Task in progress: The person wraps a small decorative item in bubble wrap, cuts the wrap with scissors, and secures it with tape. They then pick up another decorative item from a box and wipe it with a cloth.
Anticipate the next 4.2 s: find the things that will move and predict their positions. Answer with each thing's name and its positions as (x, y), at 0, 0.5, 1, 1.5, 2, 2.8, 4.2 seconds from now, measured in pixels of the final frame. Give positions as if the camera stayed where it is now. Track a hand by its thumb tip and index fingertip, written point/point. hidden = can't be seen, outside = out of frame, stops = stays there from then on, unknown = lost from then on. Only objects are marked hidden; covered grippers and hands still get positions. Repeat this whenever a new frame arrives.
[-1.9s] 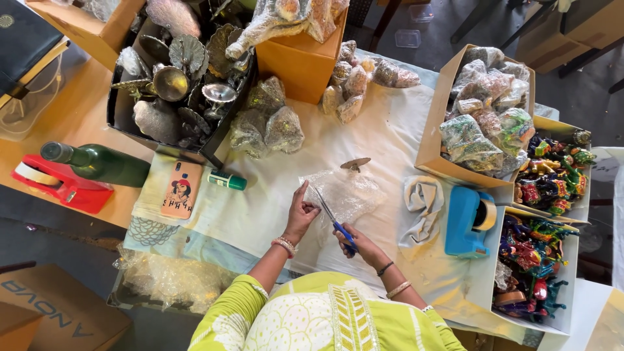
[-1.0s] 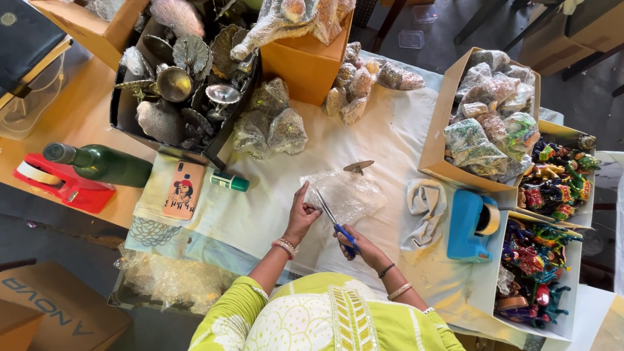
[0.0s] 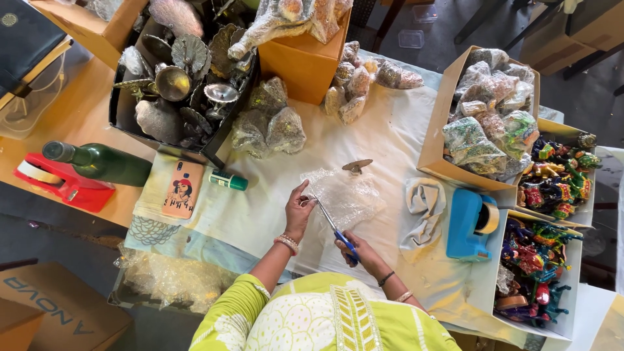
blue-handled scissors: (337, 233) (335, 230) (338, 236) (337, 233) (336, 229) (335, 221) (372, 217)
clear bubble wrap sheet: (344, 200) (343, 200) (342, 199) (343, 199) (346, 201) (348, 201) (343, 219)
left hand: (316, 202)/(308, 179) (315, 204)/(307, 180) (316, 202)/(305, 179) (316, 205)/(307, 181) (322, 209)/(314, 184) (323, 213)/(312, 185) (265, 232)/(268, 225)
right hand: (336, 240)/(339, 244) (335, 237)/(336, 241) (338, 245)/(337, 246) (336, 240)/(338, 244) (336, 236)/(337, 240) (333, 226)/(336, 230) (379, 237)/(381, 217)

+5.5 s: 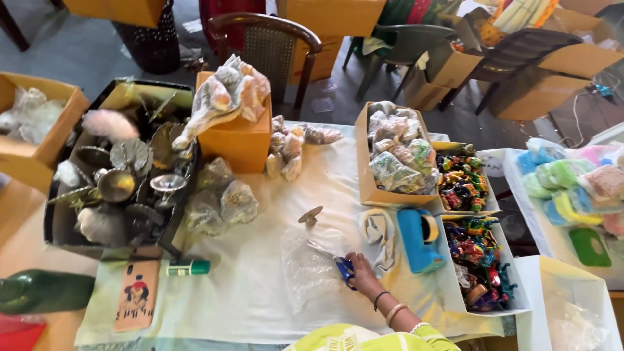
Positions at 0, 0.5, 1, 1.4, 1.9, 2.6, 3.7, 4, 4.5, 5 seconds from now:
blue-handled scissors: (338, 261) (339, 263) (343, 261) (344, 264) (387, 261) stops
clear bubble wrap sheet: (312, 265) (312, 265) (312, 265) (314, 258) (311, 260) (311, 260) (312, 244) (310, 241) (309, 238) (317, 227)
small metal ornament with round top: (310, 216) (310, 216) (310, 216) (310, 216) (310, 216) (306, 218) (309, 234) (311, 234) (311, 232) (319, 233)
right hand: (352, 278)/(348, 259) (351, 280)/(347, 261) (346, 278)/(348, 259) (351, 280)/(347, 260) (390, 271)/(389, 255) (312, 217)/(309, 214) (312, 246)/(310, 237) (314, 247)/(316, 234) (315, 247)/(315, 239) (316, 240)/(319, 238)

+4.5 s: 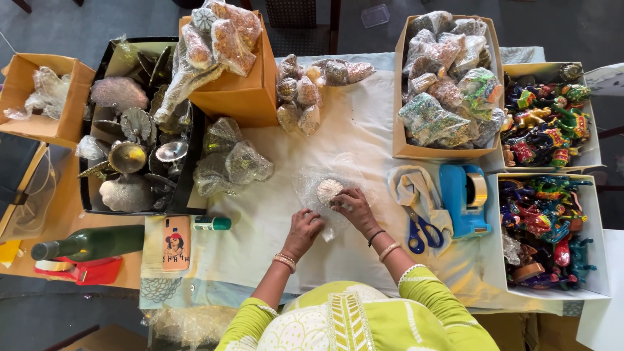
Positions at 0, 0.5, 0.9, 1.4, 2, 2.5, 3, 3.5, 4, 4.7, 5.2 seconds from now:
clear bubble wrap sheet: (327, 198) (335, 187) stops
left hand: (321, 229)/(322, 225) (334, 186)/(332, 185) (333, 205)/(332, 199) (328, 209)/(335, 193) (330, 206)/(336, 193) (330, 204)/(334, 194) (330, 204)/(331, 198) (332, 209)/(333, 190) (333, 207)/(332, 196) (333, 205)/(332, 198) (330, 207)/(332, 190)
right hand: (334, 208)/(333, 200) (334, 200)/(339, 197) (336, 194)/(344, 193) (348, 178)/(351, 173) (340, 187)/(338, 181) (337, 203)/(338, 195) (338, 208)/(336, 204) (341, 200)/(340, 193) (341, 196)/(345, 188) (342, 209)/(339, 198) (344, 204)/(336, 196)

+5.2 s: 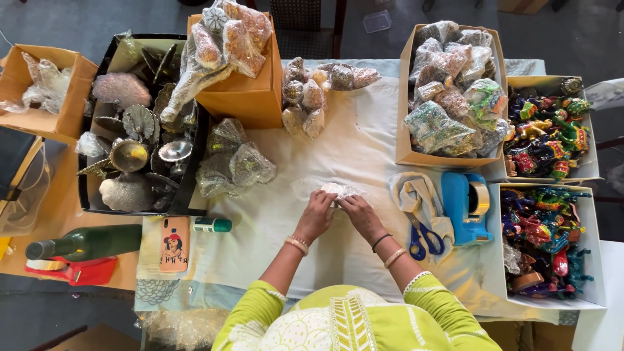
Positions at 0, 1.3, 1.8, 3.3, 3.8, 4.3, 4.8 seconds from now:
left hand: (331, 211)/(334, 194) (320, 183)/(314, 181) (331, 201)/(332, 199) (326, 197)/(328, 189) (328, 197)/(327, 192) (325, 201)/(324, 193) (326, 202)/(323, 189)
right hand: (345, 208)/(338, 200) (342, 209)/(336, 203) (344, 207)/(340, 203) (344, 209)/(332, 199) (335, 206)/(336, 196) (340, 194)/(339, 191) (338, 194)/(335, 190)

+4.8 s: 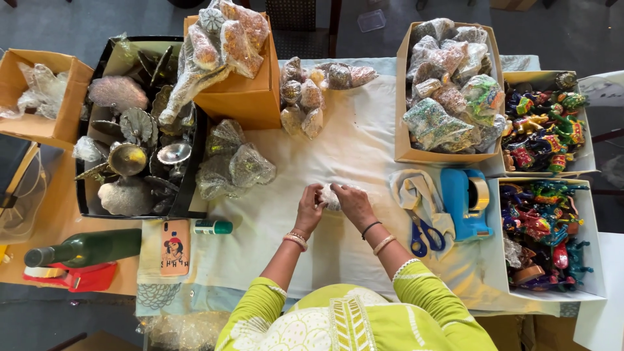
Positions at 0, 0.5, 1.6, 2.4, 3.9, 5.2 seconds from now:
clear bubble wrap sheet: (331, 196) (339, 197) (335, 198) (343, 192) stops
small metal ornament with round top: (331, 196) (336, 196) (335, 198) (340, 192) stops
left hand: (325, 201)/(323, 188) (324, 202)/(328, 196) (329, 201)/(331, 192) (334, 206)/(333, 192) (336, 207)/(341, 194) (340, 208)/(342, 199)
right hand: (337, 193)/(334, 189) (342, 207)/(334, 202) (339, 194)/(339, 191) (346, 210)/(339, 194) (353, 202)/(351, 198) (352, 205)/(345, 192)

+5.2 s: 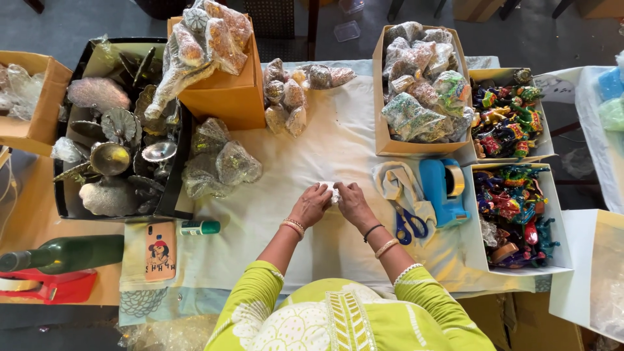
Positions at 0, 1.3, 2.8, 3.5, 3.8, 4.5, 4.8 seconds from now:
left hand: (329, 204)/(330, 195) (326, 202)/(337, 192) (324, 203)/(325, 195) (323, 203)/(323, 190) (324, 206)/(321, 184) (312, 204)/(324, 194) (316, 204)/(326, 195)
right hand: (340, 199)/(333, 187) (349, 195)/(353, 193) (334, 194)/(331, 186) (332, 196)/(328, 194) (329, 210)/(328, 194) (332, 207)/(329, 194) (356, 208)/(360, 192)

